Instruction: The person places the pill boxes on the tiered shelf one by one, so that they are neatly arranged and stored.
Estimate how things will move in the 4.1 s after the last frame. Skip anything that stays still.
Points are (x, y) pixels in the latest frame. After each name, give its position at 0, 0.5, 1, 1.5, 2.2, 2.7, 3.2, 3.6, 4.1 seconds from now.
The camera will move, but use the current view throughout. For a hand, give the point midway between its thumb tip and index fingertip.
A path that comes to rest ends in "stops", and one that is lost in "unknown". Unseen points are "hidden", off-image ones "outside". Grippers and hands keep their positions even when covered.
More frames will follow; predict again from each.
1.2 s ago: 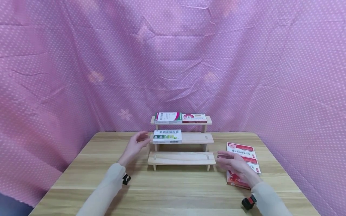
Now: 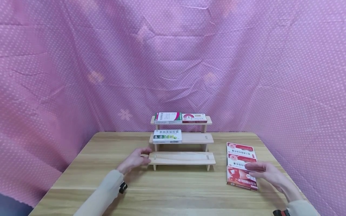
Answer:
red pill box: (242, 179) (235, 178) (233, 179) (232, 179) (231, 173) (227, 165) (220, 156) (214, 149) (207, 143)
right hand: (245, 169) (238, 173) (235, 179) (234, 181) (235, 174) (232, 165) (225, 158) (218, 151) (211, 144)

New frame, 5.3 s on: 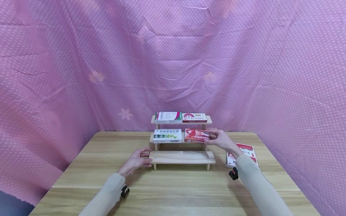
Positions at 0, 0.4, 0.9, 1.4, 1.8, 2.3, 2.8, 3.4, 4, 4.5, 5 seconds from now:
right hand: (202, 137) (202, 137) (200, 136) (199, 136) (200, 136) (206, 135) (216, 138) (229, 146) (243, 154) (247, 157) (245, 159)

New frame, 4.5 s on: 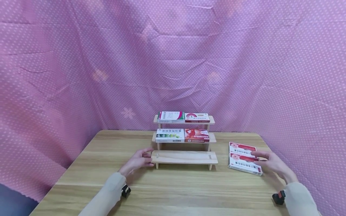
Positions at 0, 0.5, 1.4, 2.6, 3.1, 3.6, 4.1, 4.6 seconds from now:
white pill box with red stripe: (245, 164) (241, 165) (239, 165) (236, 164) (238, 159) (230, 160) (219, 158) (203, 157)
right hand: (250, 158) (247, 160) (244, 166) (243, 167) (246, 163) (238, 162) (226, 160) (211, 158)

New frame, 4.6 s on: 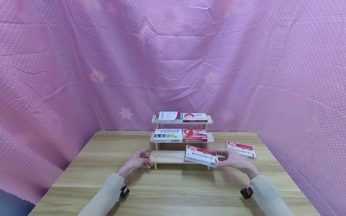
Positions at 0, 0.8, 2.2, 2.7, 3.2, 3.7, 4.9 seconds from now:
white pill box with red stripe: (201, 156) (182, 158) (168, 157) stops
right hand: (210, 158) (190, 160) (175, 158) (175, 157) (175, 157) (175, 157) (186, 155)

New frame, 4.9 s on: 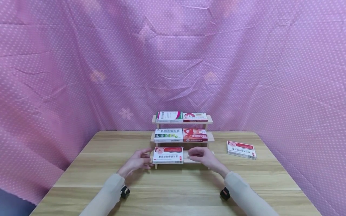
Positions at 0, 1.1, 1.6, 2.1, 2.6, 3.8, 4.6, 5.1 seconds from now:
white pill box with red stripe: (242, 149) (242, 149) (242, 149) (242, 149) (242, 149) (236, 153) (230, 154) (229, 154)
right hand: (186, 155) (210, 149) (219, 148) (229, 147) (239, 147) (239, 157) (233, 158) (234, 157)

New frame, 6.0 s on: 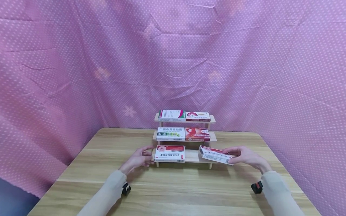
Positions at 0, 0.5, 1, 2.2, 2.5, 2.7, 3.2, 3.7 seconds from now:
white pill box with red stripe: (216, 155) (207, 154) (203, 154) (201, 154) stops
right hand: (223, 156) (214, 156) (209, 156) (206, 155) (206, 156) (206, 156) (208, 153) (212, 150)

